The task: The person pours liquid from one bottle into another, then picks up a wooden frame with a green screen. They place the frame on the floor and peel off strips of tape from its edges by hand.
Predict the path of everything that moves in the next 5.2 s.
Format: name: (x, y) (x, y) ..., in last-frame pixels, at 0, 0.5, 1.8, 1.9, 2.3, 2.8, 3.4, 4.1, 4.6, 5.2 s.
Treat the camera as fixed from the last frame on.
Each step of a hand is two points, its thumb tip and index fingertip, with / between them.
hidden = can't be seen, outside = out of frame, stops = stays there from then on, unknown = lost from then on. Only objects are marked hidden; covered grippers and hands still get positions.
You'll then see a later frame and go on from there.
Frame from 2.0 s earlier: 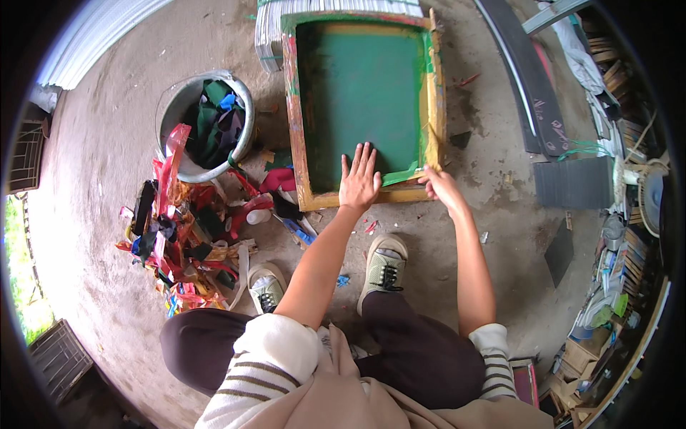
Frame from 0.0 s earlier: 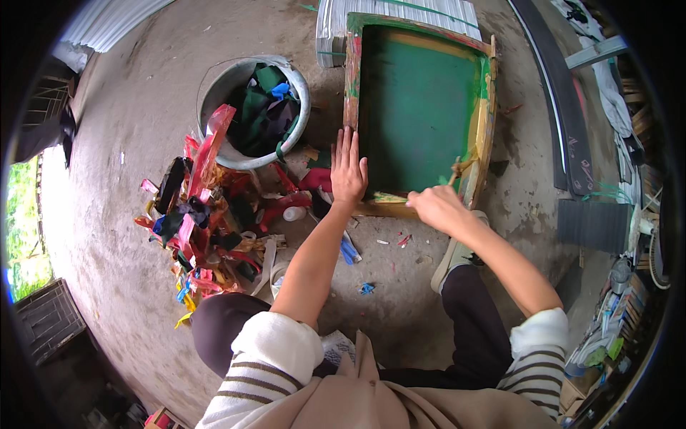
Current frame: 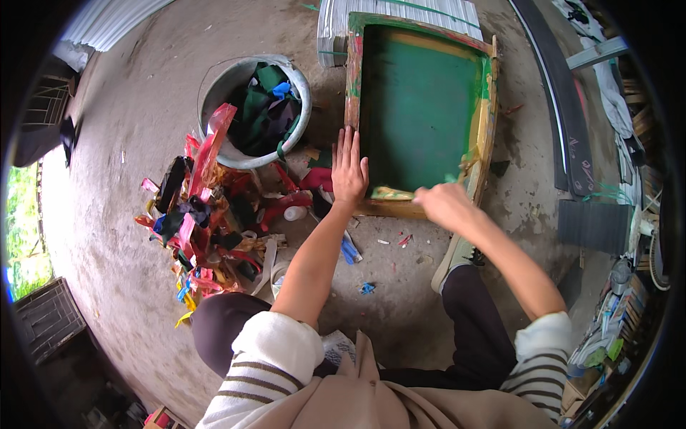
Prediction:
wooden frame with green screen: (420, 110) (417, 110) (415, 112) (416, 110) (422, 112) (421, 109) (419, 108) (432, 106) (463, 137) (508, 190)
green-stained tape strip: (459, 175) (431, 188) (437, 152) (442, 151) (436, 144) (394, 154) (387, 144) (402, 118) (433, 175) (404, 196)
left hand: (364, 157)/(355, 132) (358, 153)/(354, 128) (353, 160)/(353, 124) (354, 160)/(354, 124) (359, 160)/(358, 127) (363, 107)/(355, 79) (359, 100)/(356, 75) (361, 99)/(342, 77) (350, 3)/(360, 14) (411, 7)/(415, 21)
right hand: (421, 199)/(423, 200) (490, 170)/(492, 151) (445, 143)/(435, 141) (461, 133)/(450, 133) (526, 155)/(524, 146) (367, 112)/(388, 102) (380, 95)/(382, 104) (402, 102)/(404, 117) (437, 196)/(439, 179) (394, 104)/(401, 102)

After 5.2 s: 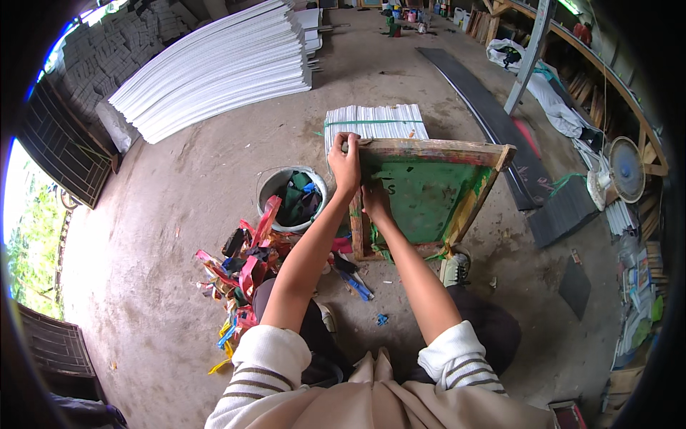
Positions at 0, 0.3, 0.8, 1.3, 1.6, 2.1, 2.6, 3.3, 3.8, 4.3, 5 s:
wooden frame with green screen: (420, 197) (411, 193) (408, 194) (409, 198) (408, 199) (398, 195) (382, 184) (399, 189) (411, 201) (409, 203) (401, 192)
green-stained tape strip: (381, 238) (378, 236) (379, 245) (384, 240) (366, 244) (372, 246) (364, 246) (375, 242) (376, 244) (377, 257) (363, 262)
left hand: (350, 135)/(354, 139) (339, 129)/(344, 130) (335, 128)/(339, 129) (340, 134)/(346, 136) (336, 134)/(345, 137) (320, 135)/(329, 135) (312, 121)/(315, 122) (327, 135)/(333, 135) (338, 147)/(342, 146) (360, 188)/(333, 168) (349, 181)/(324, 163)
right hand: (361, 184)/(366, 184) (360, 166)/(362, 172) (363, 178)/(365, 183) (380, 202)/(381, 187) (387, 176)/(394, 168) (336, 171)/(342, 168) (369, 198)/(369, 205) (358, 175)/(367, 163) (365, 179)/(368, 172) (392, 211)/(395, 212) (426, 223)/(433, 221)

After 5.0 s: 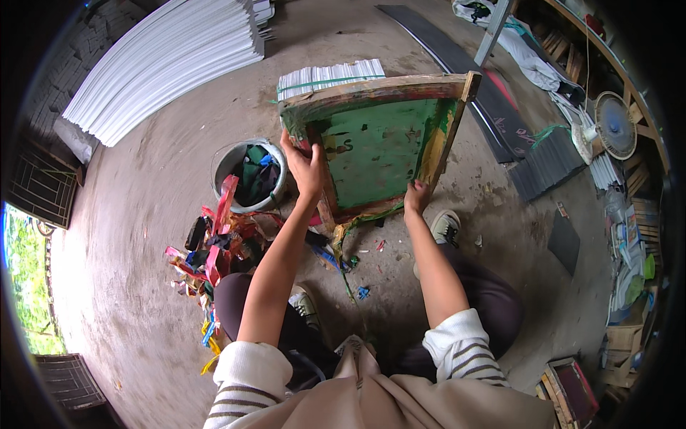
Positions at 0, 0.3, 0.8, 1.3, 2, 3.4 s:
green-stained tape strip: (343, 231) (336, 234) (358, 248) (383, 240) (392, 248) (383, 194)
left hand: (314, 144)/(284, 128) (307, 151)/(279, 133) (362, 94)/(329, 88) (374, 104)/(328, 103) (376, 97)/(332, 101) (372, 89)/(337, 81)
right hand: (408, 182)/(415, 180) (412, 173)/(421, 180) (417, 173)/(423, 172) (431, 170)/(426, 174) (436, 188)/(432, 188) (431, 124)/(435, 137)

